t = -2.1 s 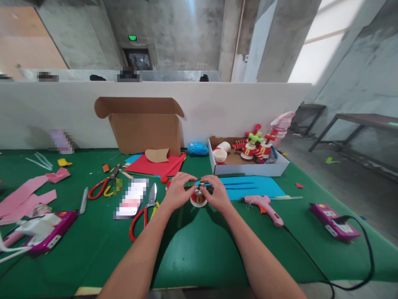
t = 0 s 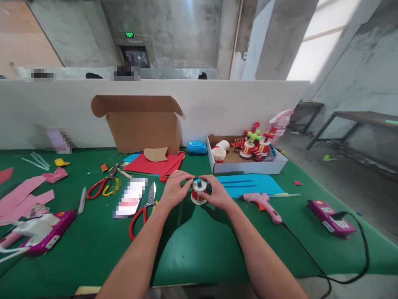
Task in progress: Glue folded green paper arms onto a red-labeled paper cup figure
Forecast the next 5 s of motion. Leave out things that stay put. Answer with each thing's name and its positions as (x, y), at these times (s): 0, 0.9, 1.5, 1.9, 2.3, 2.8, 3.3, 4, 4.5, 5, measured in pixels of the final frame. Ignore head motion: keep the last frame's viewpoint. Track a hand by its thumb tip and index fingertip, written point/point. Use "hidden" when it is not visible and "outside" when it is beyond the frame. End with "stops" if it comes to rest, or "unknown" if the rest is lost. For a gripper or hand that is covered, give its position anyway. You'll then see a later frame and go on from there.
left hand: (192, 179)/(195, 179) (191, 178)/(194, 180) (193, 179)/(193, 181) (196, 183)/(194, 183) (195, 182)/(195, 182) (189, 176)/(192, 176) (191, 182)/(197, 182) (191, 187)/(200, 186) (190, 186)/(199, 188) (168, 176)/(177, 167)
right hand: (198, 193)/(197, 179) (199, 187)/(198, 179) (201, 185)/(200, 184) (202, 184)/(200, 183) (202, 184)/(199, 184) (211, 175)/(207, 180) (194, 190)/(195, 180) (194, 191)/(195, 181) (194, 191)/(195, 181) (230, 168)/(218, 169)

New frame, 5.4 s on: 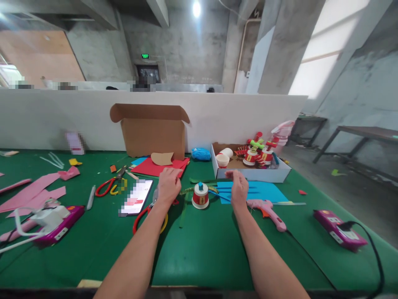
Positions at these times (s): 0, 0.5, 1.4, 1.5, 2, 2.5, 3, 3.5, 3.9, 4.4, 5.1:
pink hot glue gun: (266, 208) (266, 208) (266, 208) (266, 208) (266, 208) (266, 208) (266, 208) (266, 208) (267, 211) (273, 209) (233, 186)
left hand: (176, 176)/(184, 171) (192, 178)/(195, 176) (199, 185)/(200, 185) (199, 185)/(200, 184) (199, 186)/(200, 182) (200, 185)/(199, 184) (199, 186)/(202, 186) stops
right hand: (235, 169)/(226, 173) (208, 187)/(206, 180) (203, 188)/(200, 185) (203, 188)/(200, 185) (199, 194)/(201, 183) (199, 195)/(200, 185) (199, 195)/(200, 184) (200, 194)/(201, 180) (265, 207)/(270, 211) (274, 214)/(275, 219) (229, 193)/(229, 187)

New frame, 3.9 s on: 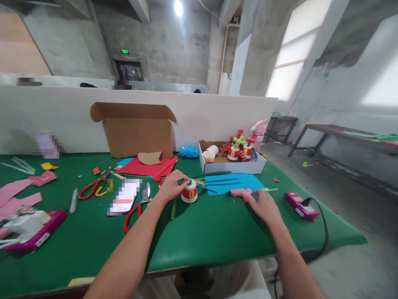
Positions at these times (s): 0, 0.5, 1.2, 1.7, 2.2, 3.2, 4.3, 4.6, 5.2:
pink hot glue gun: (246, 196) (251, 193) (217, 176) (214, 177) (213, 177) (212, 177) (212, 177) (219, 178) (251, 188)
right hand: (245, 193)/(249, 196) (252, 197)/(253, 201) (213, 183)/(214, 178) (209, 185)/(209, 179) (209, 184)/(208, 176) (208, 184)/(206, 177) (210, 184)/(208, 175) (214, 184)/(214, 183) (247, 191)/(250, 199)

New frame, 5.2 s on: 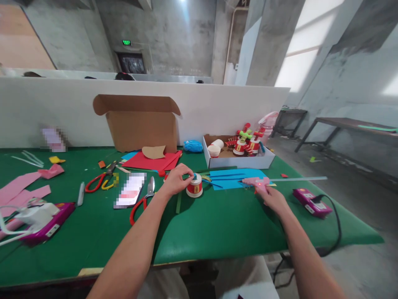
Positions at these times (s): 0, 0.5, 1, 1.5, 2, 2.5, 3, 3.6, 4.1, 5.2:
left hand: (193, 176)/(194, 177) (193, 177)/(194, 177) (194, 176)/(195, 177) (194, 177)/(196, 178) (191, 179)/(197, 180) (191, 178)/(196, 181) (185, 172)/(194, 169) (186, 172)/(195, 171) (190, 176)/(196, 175) (180, 176)/(186, 180)
right hand: (256, 188)/(258, 196) (215, 173)/(214, 170) (193, 185)/(194, 176) (192, 185)/(194, 177) (193, 185)/(193, 176) (192, 185)/(194, 176) (192, 185)/(194, 176) (193, 184)/(195, 174) (192, 184)/(195, 175) (208, 168)/(201, 168)

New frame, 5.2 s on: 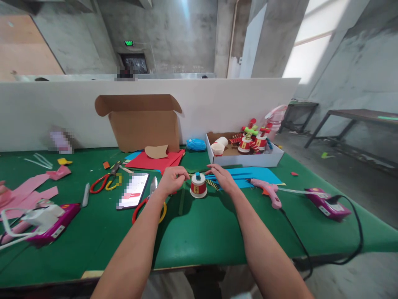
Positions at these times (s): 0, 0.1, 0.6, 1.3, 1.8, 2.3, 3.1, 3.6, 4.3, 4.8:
left hand: (182, 176)/(188, 181) (182, 181)/(189, 186) (182, 178)/(188, 181) (179, 175)/(183, 176) (183, 178)/(189, 176) (183, 173)/(192, 169) (191, 173)/(196, 172) (195, 175)/(200, 175) (194, 174)/(199, 170) (184, 166)/(189, 164)
right hand: (211, 168)/(204, 167) (211, 168)/(204, 171) (208, 172)/(202, 180) (196, 184)/(198, 173) (194, 185)/(194, 165) stops

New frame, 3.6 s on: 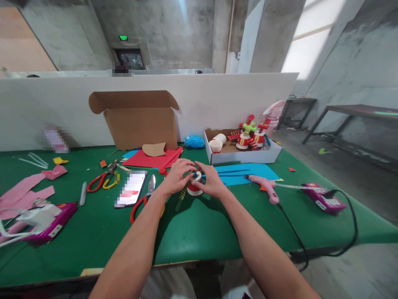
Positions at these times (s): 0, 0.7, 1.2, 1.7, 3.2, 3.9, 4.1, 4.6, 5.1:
left hand: (193, 173)/(198, 172) (192, 171)/(197, 167) (181, 163)/(187, 161) (183, 161)/(188, 162) (184, 173)/(195, 174) (185, 174)/(195, 176) (185, 173)/(195, 175) (181, 170)/(190, 170) (181, 168)/(189, 168)
right hand: (191, 182)/(193, 162) (191, 182)/(194, 163) (192, 183)/(192, 164) (219, 158)/(211, 157) (192, 183)/(193, 172) (192, 183)/(193, 172) (192, 182)/(193, 172) (193, 182)/(192, 171) (198, 175)/(196, 166)

